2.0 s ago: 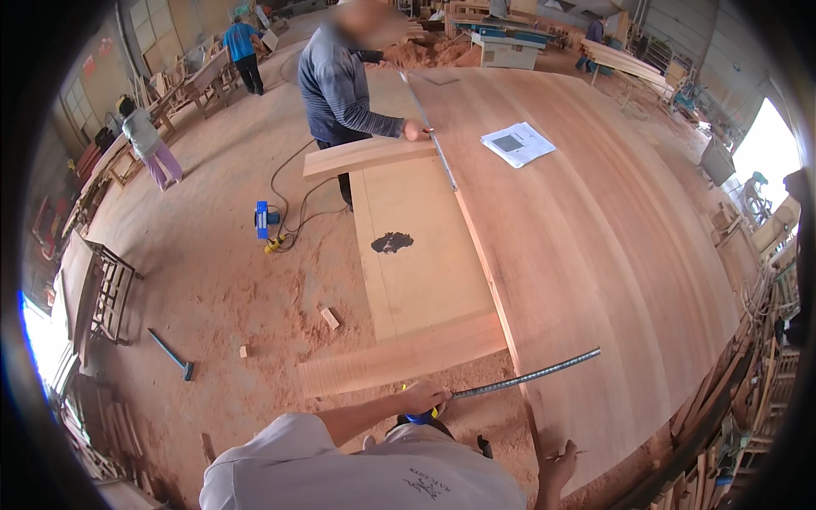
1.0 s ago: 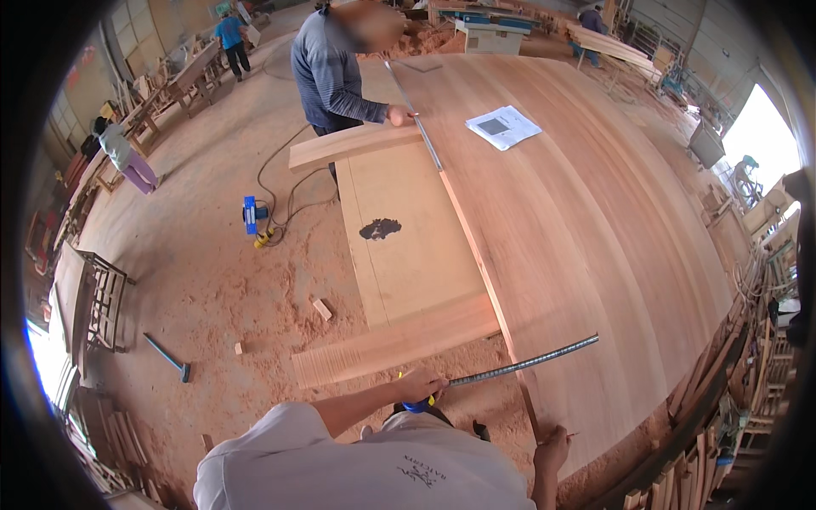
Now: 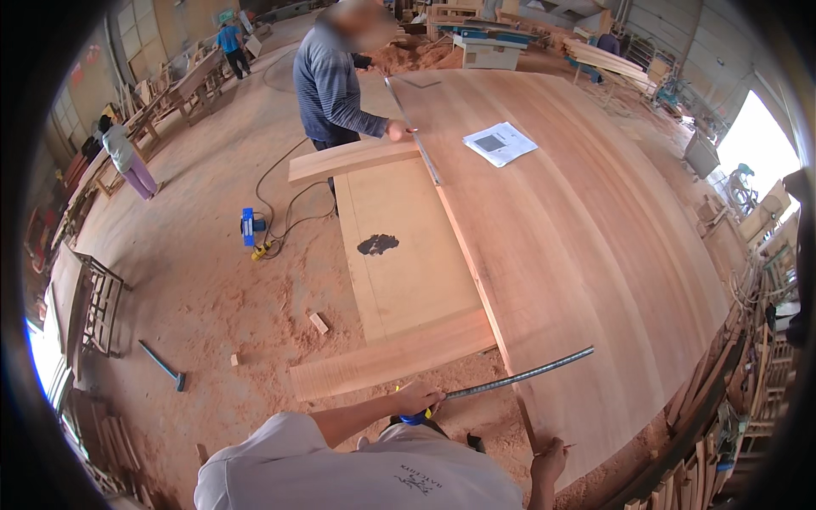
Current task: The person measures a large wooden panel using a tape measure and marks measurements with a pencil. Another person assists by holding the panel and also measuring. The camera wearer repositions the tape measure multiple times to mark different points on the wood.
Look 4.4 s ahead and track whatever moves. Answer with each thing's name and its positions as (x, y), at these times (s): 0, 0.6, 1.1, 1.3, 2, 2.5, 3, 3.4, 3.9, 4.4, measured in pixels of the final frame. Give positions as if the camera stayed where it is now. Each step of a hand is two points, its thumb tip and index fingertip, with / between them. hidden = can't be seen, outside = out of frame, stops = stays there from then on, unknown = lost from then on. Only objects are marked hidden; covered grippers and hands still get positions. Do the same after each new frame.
left hand: (444, 396)/(432, 411) (444, 394)/(432, 409) (445, 395)/(432, 409) (444, 395)/(431, 409) (444, 394)/(431, 408) (441, 417)/(424, 424) stops

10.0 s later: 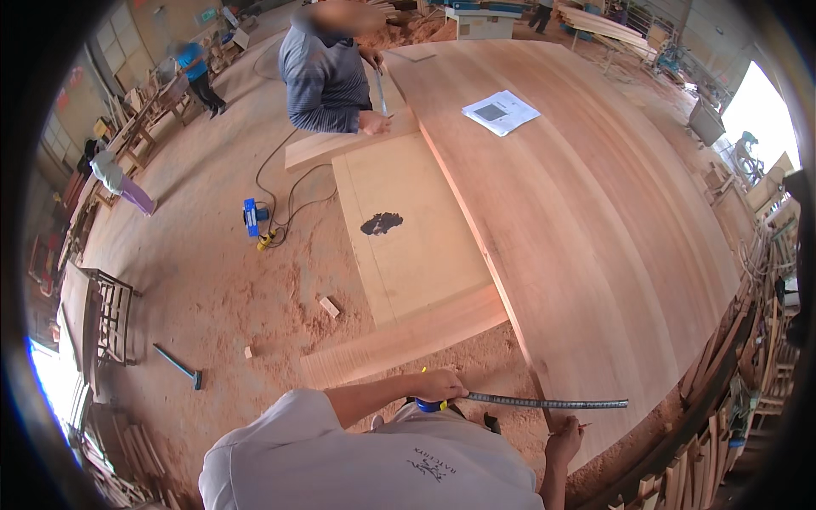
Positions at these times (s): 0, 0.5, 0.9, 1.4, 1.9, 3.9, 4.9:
blue and yellow tape measure: (431, 405) (403, 377) (426, 345) (419, 340) (437, 341) (424, 304) (496, 425)
red pencil: (581, 426) (579, 428) (581, 428) (581, 426) (581, 426) (581, 426) (560, 423)
left hand: (466, 395)/(449, 402) (399, 349)/(407, 362) (422, 320)/(426, 333) (411, 319)/(413, 328) (432, 316)/(436, 330) (414, 289)/(418, 299) (539, 406)/(534, 429)
right hand: (565, 431)/(568, 419) (564, 432)/(569, 421) (566, 433)/(569, 422) (566, 429)/(568, 419) (565, 432)/(568, 423) (567, 432)/(570, 420) (540, 423)/(546, 410)

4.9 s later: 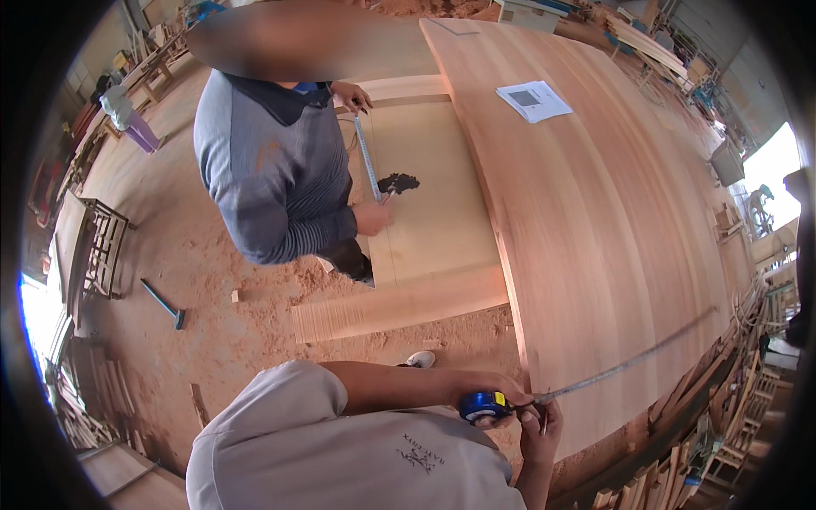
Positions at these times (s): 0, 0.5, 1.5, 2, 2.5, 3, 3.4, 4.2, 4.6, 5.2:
blue and yellow tape measure: (485, 407) (495, 425) (494, 434) (496, 438) (500, 432) (501, 433) (499, 463) (503, 497) (496, 494) (490, 505)
red pencil: (544, 416) (553, 438) (546, 453) (548, 456) (536, 460) (523, 472) (500, 494) outside (514, 509) outside
left hand: (530, 395)/(520, 418) (538, 426)/(521, 442) (538, 436)/(514, 453) (539, 441)/(520, 458) (543, 435)/(530, 457) (544, 446)/(527, 468) (537, 473)/(513, 487) (541, 504)/outside (536, 496)/outside (532, 506)/outside
right hand: (525, 412)/(533, 400) (524, 436)/(538, 428) (522, 446)/(536, 443) (522, 451)/(534, 446) (527, 442)/(528, 439) (519, 449)/(518, 439) (507, 474)/(510, 466) (519, 502)/(517, 496) (511, 494)/(514, 494) (511, 501)/(520, 489)

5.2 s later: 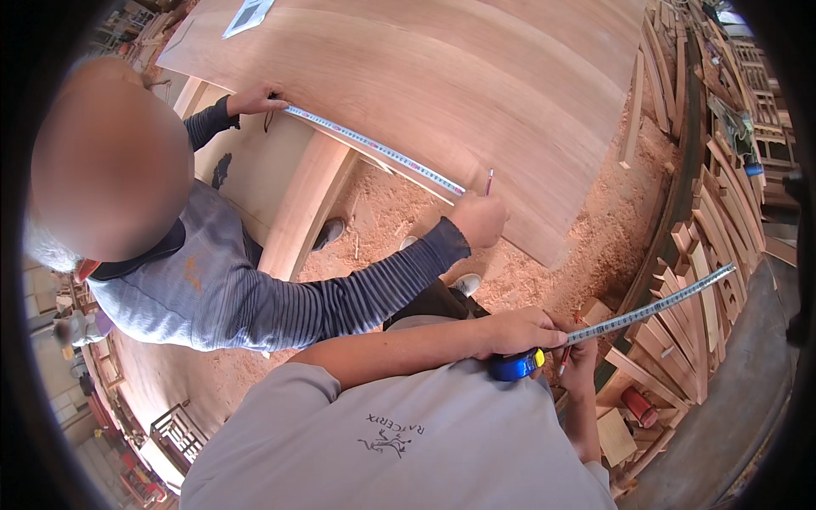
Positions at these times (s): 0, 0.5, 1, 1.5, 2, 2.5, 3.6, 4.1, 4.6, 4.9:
left hand: (567, 338)/(556, 357) (566, 333)/(557, 354) (565, 334)/(558, 353) (572, 346)/(576, 356) (564, 347)/(554, 362) (566, 349)/(557, 362) (567, 346)/(560, 363) (566, 348)/(561, 361) (566, 355)/(563, 369) (564, 358)/(563, 371)
right hand: (550, 338)/(548, 318) (545, 335)/(549, 324) (550, 335)/(550, 330) (555, 342)/(554, 328) (556, 340)/(554, 333) (558, 339)/(559, 341) (558, 343)/(560, 334) (555, 343)/(562, 342) (556, 349)/(558, 341) (556, 350)/(553, 346)

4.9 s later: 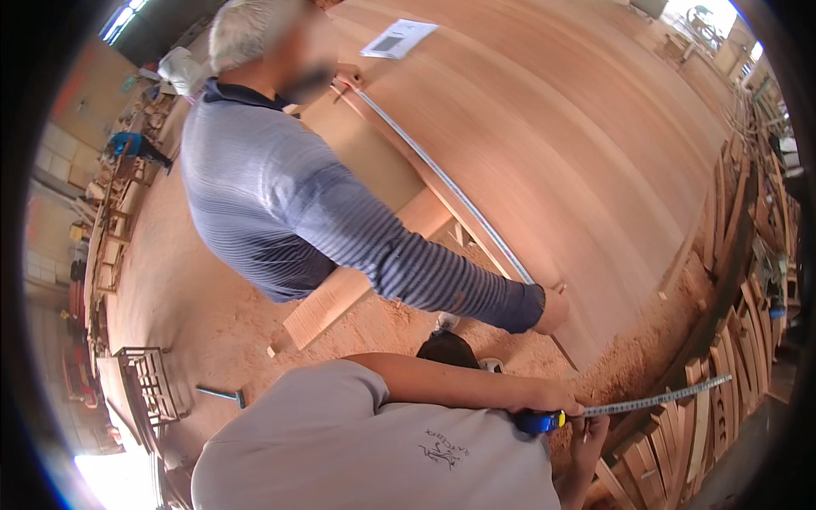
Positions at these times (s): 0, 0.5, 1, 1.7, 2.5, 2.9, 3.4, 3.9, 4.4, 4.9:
blue and yellow tape measure: (541, 421) (540, 421) (540, 421) (557, 437) (647, 414) (686, 374) (720, 342) (742, 294) (747, 215) (749, 177)
red pencil: (587, 430) (583, 427) (587, 427) (597, 456) (665, 422) (709, 374) (729, 326) (747, 292) (766, 244) (759, 199)
left hand: (584, 410)/(578, 428) (583, 408)/(575, 428) (584, 412)/(589, 421) (603, 432)/(589, 449) (675, 400)/(665, 421) (709, 352)/(706, 371) (737, 314)/(734, 331) (751, 273)/(749, 288) (754, 198)/(753, 212) (753, 164)/(752, 177)
right hand: (575, 408)/(573, 405) (576, 408)/(578, 412) (576, 409)/(576, 403) (588, 437)/(587, 438) (662, 402)/(659, 403) (700, 359)/(698, 361) (719, 323)/(716, 324) (740, 281)/(740, 285) (758, 234)/(757, 236) (755, 190)/(753, 187)

